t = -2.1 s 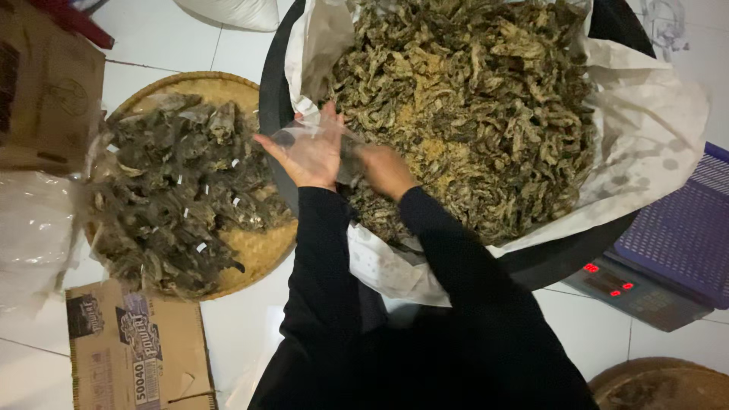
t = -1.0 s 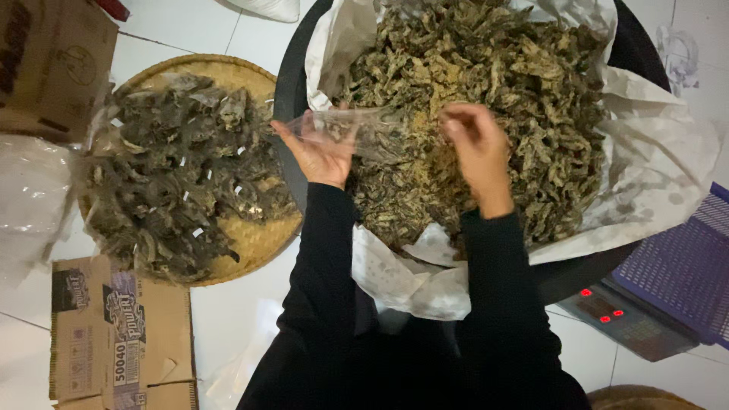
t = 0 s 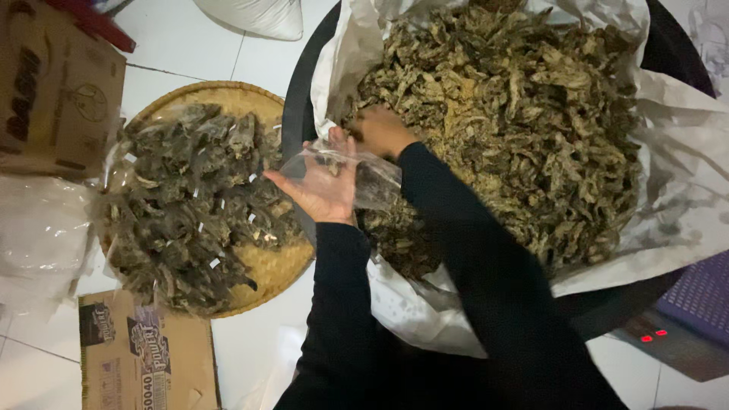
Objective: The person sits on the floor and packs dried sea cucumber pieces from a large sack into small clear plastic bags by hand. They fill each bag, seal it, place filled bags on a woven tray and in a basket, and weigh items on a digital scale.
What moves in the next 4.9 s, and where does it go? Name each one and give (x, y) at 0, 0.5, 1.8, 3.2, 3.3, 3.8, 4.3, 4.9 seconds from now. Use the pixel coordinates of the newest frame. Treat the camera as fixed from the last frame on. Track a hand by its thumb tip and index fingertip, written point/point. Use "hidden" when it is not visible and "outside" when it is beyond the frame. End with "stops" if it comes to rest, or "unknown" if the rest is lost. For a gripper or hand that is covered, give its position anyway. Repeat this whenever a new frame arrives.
clear plastic bag with white label: (345, 177) (332, 176) (401, 260) (368, 278) (377, 240) (368, 295) (374, 245) (371, 265)
dried sea cucumber piece: hidden hidden (475, 318) (397, 230) (390, 232) hidden hidden hidden
left hand: (266, 174)/(307, 141) (259, 175)/(302, 146) (322, 267)/(356, 242) (309, 250)/(353, 223) (306, 252)/(349, 222) (294, 263)/(331, 229) (307, 245)/(327, 214) (335, 243)/(336, 217)
right hand: (351, 146)/(351, 127) (358, 166)/(345, 147) (482, 343)/(481, 301) (393, 329)/(388, 311) (379, 345)/(381, 316) (421, 347)/(427, 325) (427, 356)/(432, 335) (424, 315)/(423, 307)

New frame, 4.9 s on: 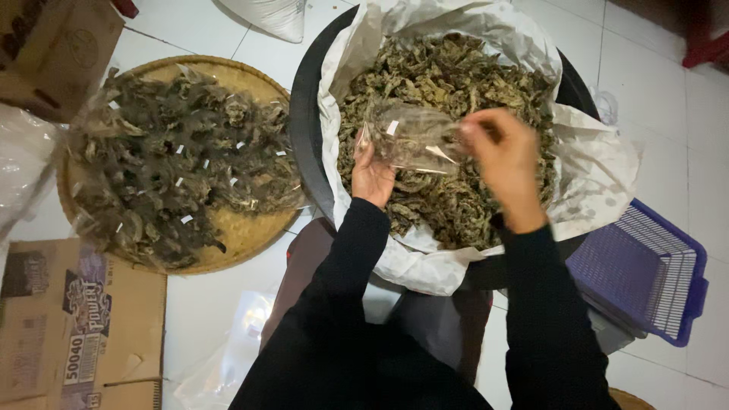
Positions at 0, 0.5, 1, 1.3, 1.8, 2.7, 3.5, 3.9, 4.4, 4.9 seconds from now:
clear plastic bag with white label: (410, 137) (413, 141) (440, 156) (407, 164) (388, 120) (416, 145) (401, 139) (378, 105) (388, 108) (409, 156)
dried sea cucumber piece: hidden hidden hidden hidden hidden hidden hidden hidden (450, 125) (452, 145)
left hand: (368, 142)/(369, 126) (379, 150)/(376, 132) (397, 163)/(407, 141) (363, 137)/(378, 133) (347, 124)/(360, 116) (366, 135)/(373, 126) (370, 143)/(359, 115) (345, 121)/(341, 109) (351, 123)/(346, 109) (380, 153)/(370, 132)
right hand: (467, 126)/(466, 122) (439, 146)/(438, 131) (469, 180)/(453, 148) (429, 166)/(424, 155) (429, 172)/(425, 157) (509, 150)/(503, 137) (427, 133)/(410, 121) (397, 133)/(411, 110) (455, 134)/(459, 129) (455, 152)/(454, 138)

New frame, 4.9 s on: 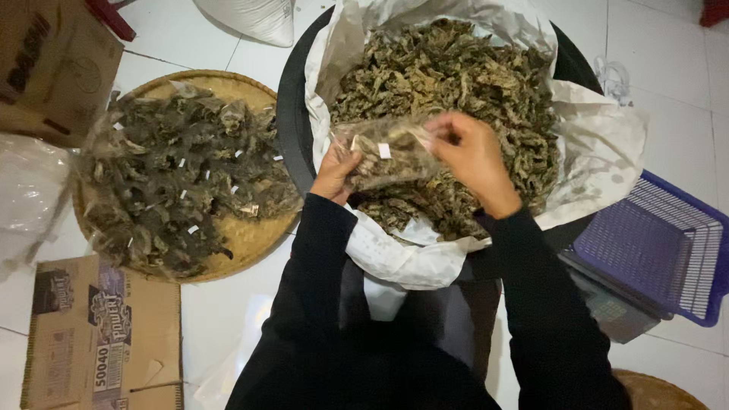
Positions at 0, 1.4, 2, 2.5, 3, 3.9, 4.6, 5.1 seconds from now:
clear plastic bag with white label: (387, 151) (358, 98) (394, 137) (397, 160) (405, 153) (382, 146) (391, 126) (387, 126)
dried sea cucumber piece: hidden hidden (469, 127) (433, 148) hidden hidden hidden hidden
left hand: (361, 151)/(352, 130) (314, 116)/(323, 111) (348, 140)/(354, 134) (363, 149)/(356, 133) (370, 148)/(363, 138) (359, 143)/(369, 138) (345, 131)/(358, 130) (344, 132)/(361, 130)
right hand: (426, 144)/(425, 129) (401, 137)/(398, 133) (501, 111)/(508, 100) (453, 149)/(446, 136) (456, 137)/(451, 121) (418, 135)/(422, 124) (457, 131)/(456, 124) (413, 204)/(417, 182)

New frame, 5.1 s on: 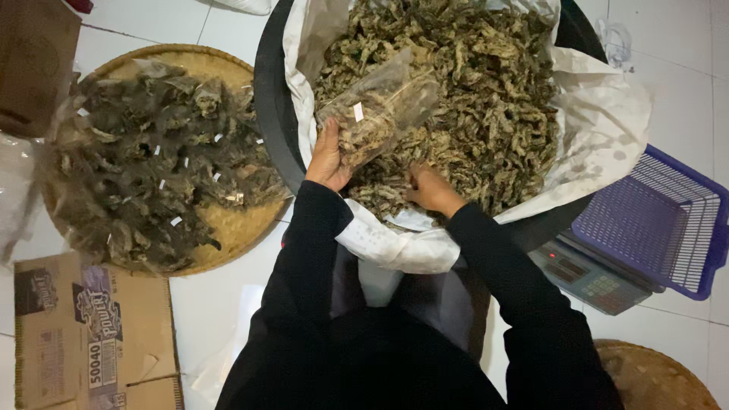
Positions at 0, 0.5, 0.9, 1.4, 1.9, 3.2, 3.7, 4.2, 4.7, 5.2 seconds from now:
clear plastic bag with white label: (376, 112) (392, 127) (398, 149) (390, 144) (391, 133) (373, 116) (392, 134) (394, 152) (396, 174) (420, 200)
dried sea cucumber piece: hidden (489, 140) (441, 134) hidden hidden hidden hidden hidden hidden hidden
left hand: (329, 120)/(348, 116) (343, 126)/(351, 124) (361, 139)/(356, 124) (351, 138)/(361, 128) (334, 132)/(358, 125) (319, 127)/(339, 115) (341, 130)/(353, 127) (360, 141)/(363, 129) (360, 140)/(360, 137) (365, 149)/(391, 158)
right hand: (407, 193)/(411, 169) (509, 152)/(505, 131) (442, 141)/(448, 123) (422, 158)/(426, 139) (469, 112)/(464, 109) (413, 177)/(413, 157) (497, 113)/(530, 100) (429, 145)/(427, 129) (419, 203)/(388, 189) (444, 190)/(447, 181)

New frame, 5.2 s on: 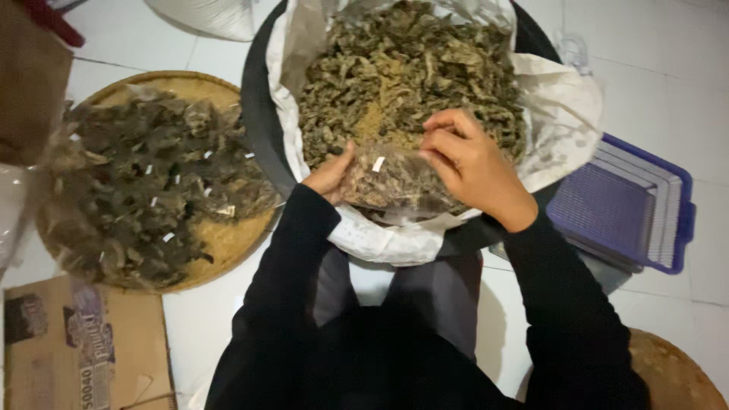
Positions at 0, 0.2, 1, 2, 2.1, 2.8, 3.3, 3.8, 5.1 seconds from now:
clear plastic bag with white label: (404, 182) (479, 177) (603, 224) (608, 214) (608, 214) hidden hidden hidden hidden
left hand: (350, 141)/(375, 151) (334, 136)/(359, 141) (336, 135)/(346, 136) (335, 134)/(343, 136) (334, 134)/(342, 137) (345, 131)/(346, 127) (213, 209)/(207, 207) (268, 317)/(237, 316) (393, 151)/(394, 145)
right hand: (422, 156)/(424, 150) (546, 159)/(546, 148) (643, 226)/(646, 226) (626, 205)/(644, 195) (649, 205)/(674, 192) unknown

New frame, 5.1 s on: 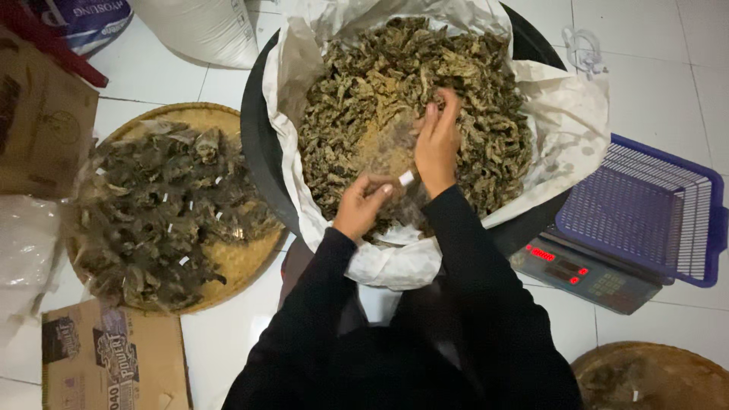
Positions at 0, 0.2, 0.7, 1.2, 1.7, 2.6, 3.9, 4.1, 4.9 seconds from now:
clear plastic bag with white label: (393, 159) (389, 180) (393, 186) (379, 162) (400, 191) (423, 199) (330, 165) (333, 161) (342, 162)
left hand: (382, 183)/(383, 176) (364, 177)/(367, 170) (381, 183)/(375, 189) (379, 180)/(368, 181) (420, 210)/(411, 205) (441, 251)/(432, 248) (272, 147)/(311, 135) (273, 146)/(308, 137) (286, 144)/(326, 142)
right hand: (430, 108)/(437, 91) (415, 128)/(426, 108) (420, 135)/(430, 115) (385, 178)/(385, 168) (430, 210)/(427, 200) (444, 203)/(436, 182) (381, 187)/(374, 149) (385, 230)/(357, 194) (418, 187)/(410, 163)

